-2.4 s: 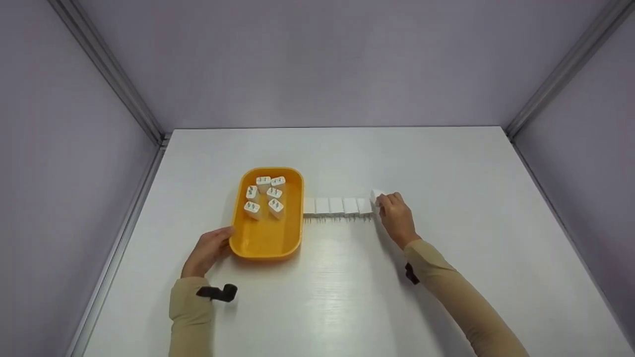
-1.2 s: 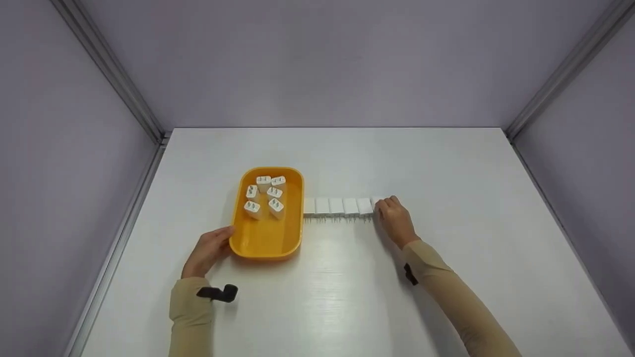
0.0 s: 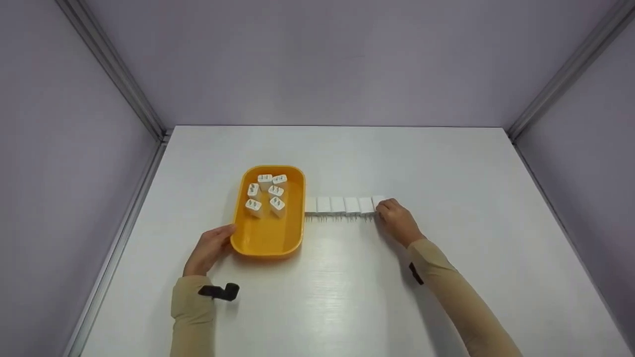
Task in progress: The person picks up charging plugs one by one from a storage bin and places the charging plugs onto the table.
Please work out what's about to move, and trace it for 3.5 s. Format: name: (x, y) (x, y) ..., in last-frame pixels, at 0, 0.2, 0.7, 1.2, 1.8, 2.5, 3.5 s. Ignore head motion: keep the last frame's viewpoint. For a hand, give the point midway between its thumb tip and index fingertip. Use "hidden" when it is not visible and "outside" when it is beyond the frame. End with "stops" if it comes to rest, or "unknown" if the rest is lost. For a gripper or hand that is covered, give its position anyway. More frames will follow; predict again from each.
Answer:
left hand: (238, 222) (238, 222) (239, 223) (239, 222) (238, 222) (238, 222) (241, 209)
right hand: (380, 210) (380, 211) (367, 212) (350, 217) (335, 217) (321, 206) (292, 202)

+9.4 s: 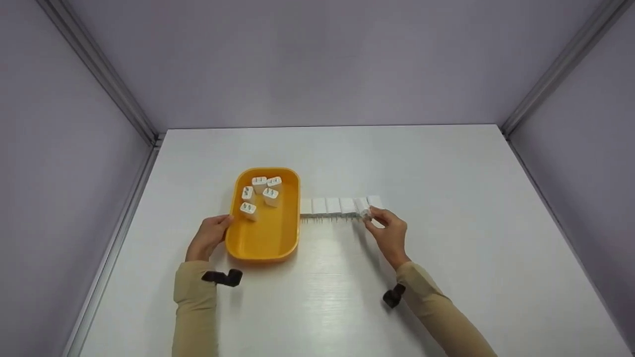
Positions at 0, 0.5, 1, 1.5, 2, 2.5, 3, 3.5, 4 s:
white charging plug: (363, 209) (381, 210) (392, 208) (393, 206) stops
left hand: (235, 214) (236, 214) (235, 214) (235, 214) (236, 214) (235, 213) (235, 213) (234, 209) (243, 189)
right hand: (365, 213) (385, 215) (395, 212) (397, 210) (393, 208) (393, 205) (391, 210) (392, 215) (388, 230)

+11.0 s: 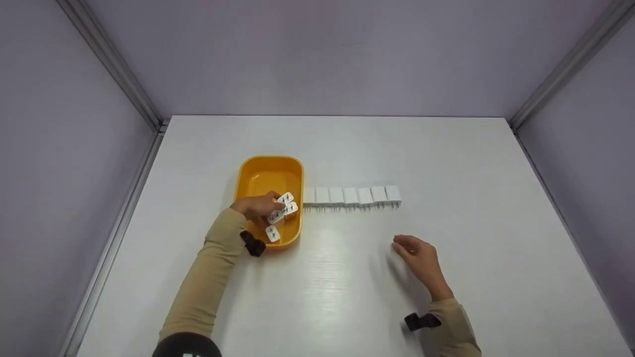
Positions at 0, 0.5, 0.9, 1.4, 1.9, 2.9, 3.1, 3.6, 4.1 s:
left hand: (285, 201) (284, 204) (280, 204) (271, 203) (249, 188) (240, 197) stops
right hand: (393, 239) (392, 240) (392, 240) (392, 241) (392, 240) (383, 237) (377, 235) (343, 227) (308, 225)

